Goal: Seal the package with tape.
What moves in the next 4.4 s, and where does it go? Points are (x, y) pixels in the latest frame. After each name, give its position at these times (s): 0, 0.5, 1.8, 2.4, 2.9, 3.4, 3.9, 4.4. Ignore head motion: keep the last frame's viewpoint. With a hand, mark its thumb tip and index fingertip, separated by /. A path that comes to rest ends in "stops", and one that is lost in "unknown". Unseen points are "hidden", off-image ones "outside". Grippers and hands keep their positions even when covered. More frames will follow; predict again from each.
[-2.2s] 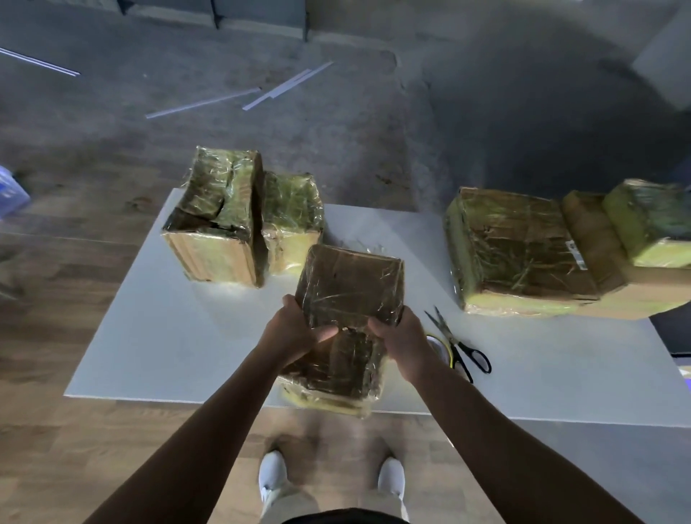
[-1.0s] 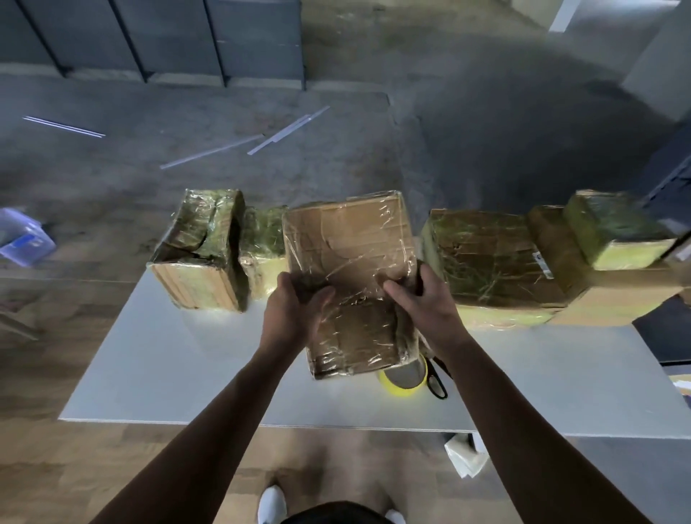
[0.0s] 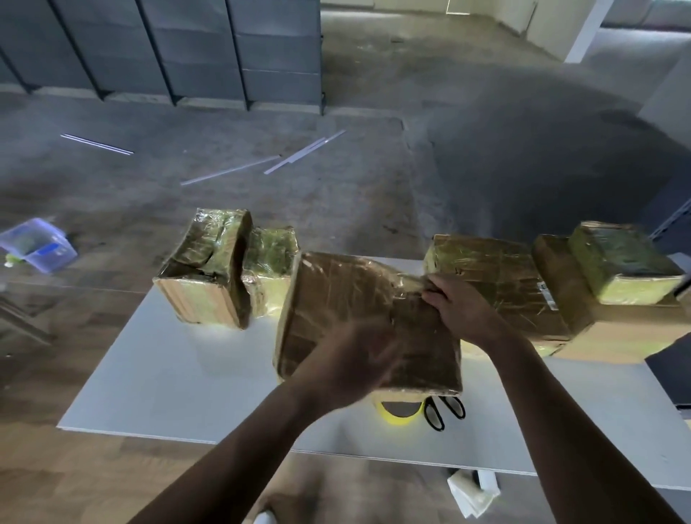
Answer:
taped brown cardboard box: (362, 319) (332, 377) (333, 339) (318, 342) (321, 341) (315, 345) (283, 376) (278, 388)
left hand: (398, 342)/(397, 356) (365, 311)/(353, 296) (324, 312)/(316, 272) (318, 332)/(303, 292) (300, 356)/(280, 309) (295, 333)/(278, 338) (304, 325)/(292, 312) (302, 338)/(295, 318)
right hand: (422, 293)/(423, 299) (367, 312)/(362, 282) (373, 315)/(381, 288) (357, 291)/(367, 283) (361, 277)/(373, 267) (381, 272)/(377, 276) (337, 310)/(339, 278) (344, 335)/(344, 337)

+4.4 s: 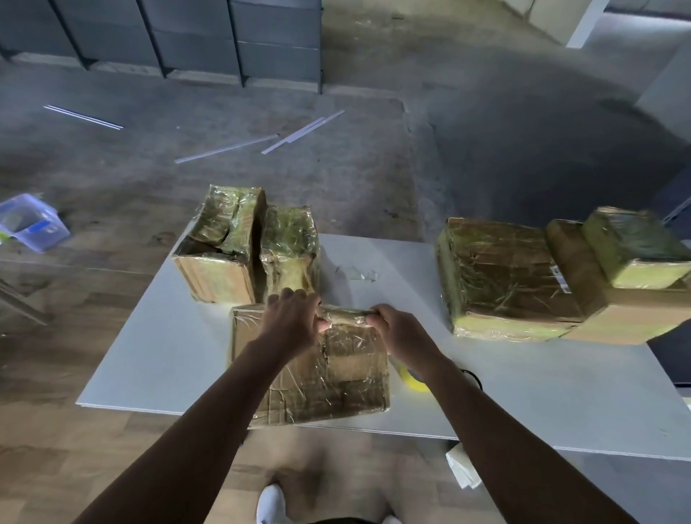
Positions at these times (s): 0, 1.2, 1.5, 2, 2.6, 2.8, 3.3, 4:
taped brown cardboard box: (315, 364) (324, 347) (324, 347) (324, 347) (324, 347) (324, 347) (324, 347) (317, 350)
yellow tape roll: (412, 377) (425, 333) (413, 293) (395, 270) (382, 275) (378, 272) (384, 284) (361, 304)
left hand: (328, 317)/(319, 297) (367, 298)/(369, 293) (391, 308)/(367, 294) (377, 289)/(369, 283) (348, 279)/(351, 287) (344, 279)/(342, 282) (311, 294)/(314, 293) (301, 299)/(293, 313)
right hand: (370, 315)/(369, 316) (432, 330)/(440, 330) (417, 300)/(427, 293) (397, 283)/(402, 274) (392, 294)/(399, 277) (381, 292)/(391, 271) (382, 306)/(365, 268) (354, 309)/(345, 300)

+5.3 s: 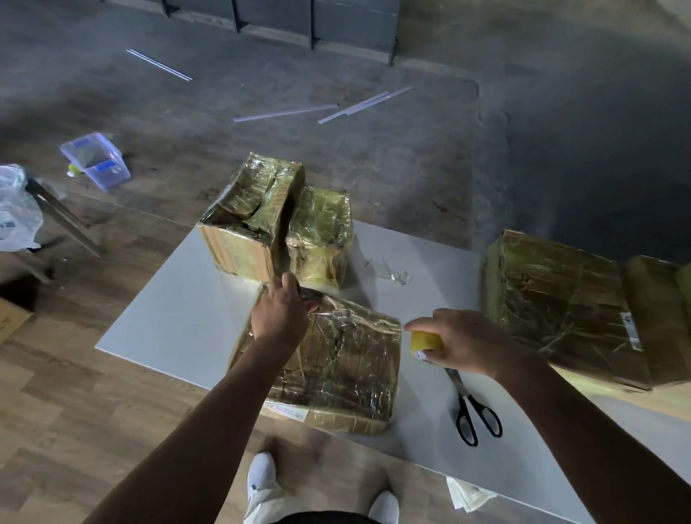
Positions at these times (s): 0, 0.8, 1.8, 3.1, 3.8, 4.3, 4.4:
taped brown cardboard box: (324, 360) (323, 359) (325, 357) (322, 352) (319, 346) (320, 340) (320, 340)
yellow tape roll: (428, 345) (420, 345) (419, 346) (422, 309) (434, 311) (407, 315) (405, 313)
left hand: (313, 302)/(289, 283) (359, 306)/(352, 297) (391, 331)/(392, 309) (333, 270)/(320, 281) (287, 261)/(285, 275) (288, 264)/(299, 262) (293, 262)/(305, 247)
right hand: (412, 347)/(397, 318) (407, 344)/(395, 317) (406, 347)/(397, 320) (432, 328)/(405, 276) (439, 330)/(414, 289) (399, 318)/(380, 262) (401, 312)/(381, 259)

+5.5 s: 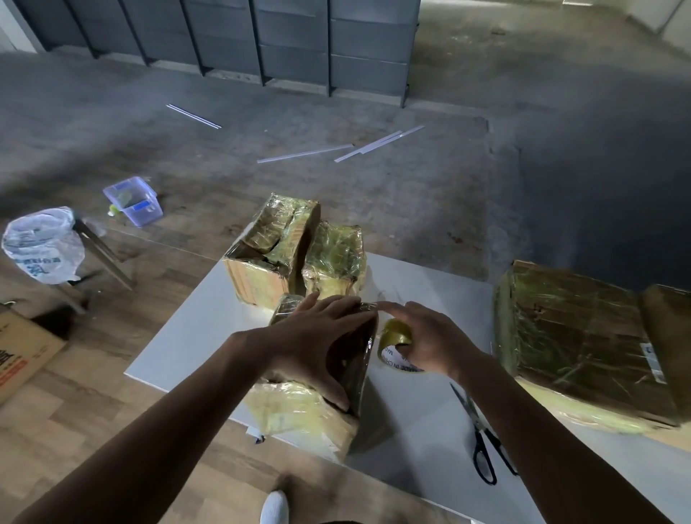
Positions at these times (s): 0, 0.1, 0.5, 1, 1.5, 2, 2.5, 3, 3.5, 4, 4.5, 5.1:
taped brown cardboard box: (313, 378) (312, 378) (308, 377) (311, 376) (325, 374) (338, 379) (334, 378) (336, 374) (332, 383) (328, 386) stops
yellow tape roll: (397, 346) (396, 347) (395, 352) (400, 355) (399, 337) (372, 332) (368, 330) (394, 314) (425, 318) (407, 349) (407, 357) (420, 342)
left hand: (349, 404)/(378, 305) (365, 373)/(370, 294) (387, 327)/(364, 306) (382, 311)/(364, 306) (356, 295)/(337, 305) (296, 315)/(288, 323) (281, 321)/(267, 301) (312, 325)/(300, 306) (307, 329)/(303, 305) (346, 351)/(345, 314) (396, 330)/(377, 330) (396, 319)/(385, 335)
right hand: (397, 342)/(374, 298) (394, 346)/(375, 299) (397, 365)/(388, 322) (406, 367)/(400, 320) (398, 353)/(398, 305) (377, 353)/(354, 309) (378, 337)/(346, 304) (404, 316)/(375, 290) (426, 327)/(401, 296) (408, 349)/(387, 322) (427, 372)/(414, 350) (426, 349)/(415, 309)

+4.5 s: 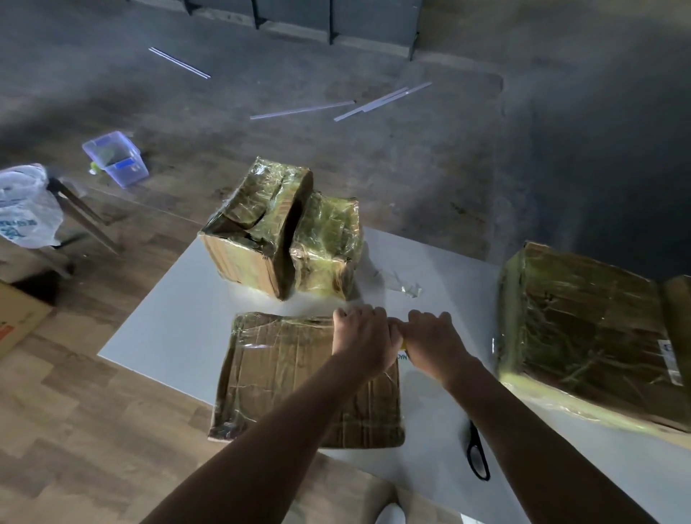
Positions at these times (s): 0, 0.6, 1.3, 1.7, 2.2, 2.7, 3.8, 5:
taped brown cardboard box: (308, 380) (310, 388) (323, 378) (311, 362) (303, 362) (280, 360) (325, 374) (319, 373)
yellow tape roll: (403, 348) (419, 338) (447, 333) (414, 325) (402, 316) (415, 333) (374, 321) (395, 324)
left hand: (392, 321)/(371, 319) (393, 312)/(379, 331) (317, 277)/(306, 299) (302, 269)/(307, 274) (345, 293)/(339, 289) (315, 291)/(317, 294) (302, 301)/(297, 304) (271, 295)/(275, 307)
right hand: (423, 365)/(411, 341) (425, 345)/(414, 300) (450, 350)/(424, 297) (416, 320)/(386, 282) (409, 315)/(381, 271) (411, 346)/(389, 299) (381, 336)/(361, 277) (406, 341)/(374, 310)

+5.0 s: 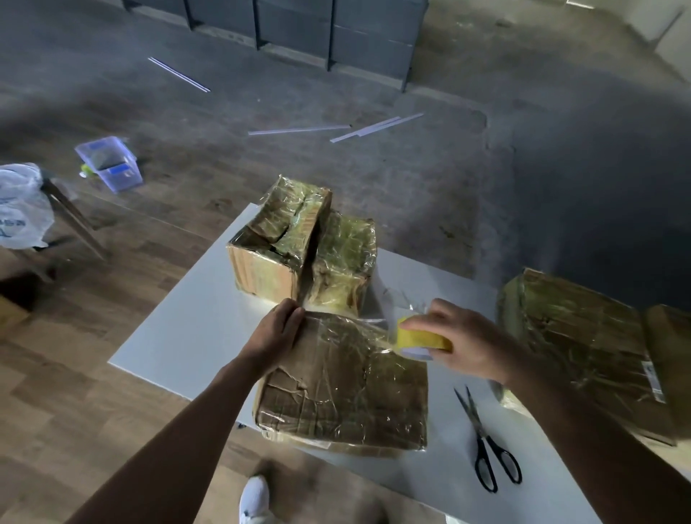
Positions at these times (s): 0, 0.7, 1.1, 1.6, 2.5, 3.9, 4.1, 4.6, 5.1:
taped brown cardboard box: (345, 384) (351, 382) (353, 383) (348, 381) (326, 379) stops
yellow tape roll: (422, 338) (446, 341) (463, 359) (452, 362) (465, 385) (462, 401) stops
black-handled scissors: (485, 439) (485, 439) (485, 439) (485, 439) (485, 439) (492, 431) (492, 438) (490, 438) (473, 391)
left hand: (301, 308)/(302, 319) (371, 325)/(371, 309) (371, 330)/(370, 307) (412, 337)/(391, 335) (416, 352)/(394, 347) (484, 408)/(486, 404) (481, 409)/(479, 408) (458, 368)/(460, 367) (421, 348)/(426, 343)
right hand: (430, 355)/(403, 324) (448, 354)/(422, 317) (454, 369)/(433, 338) (438, 366)/(425, 343) (439, 393)/(431, 351) (478, 429)/(486, 415) (479, 447)/(494, 433) (486, 453)/(493, 445) (459, 401)/(455, 397)

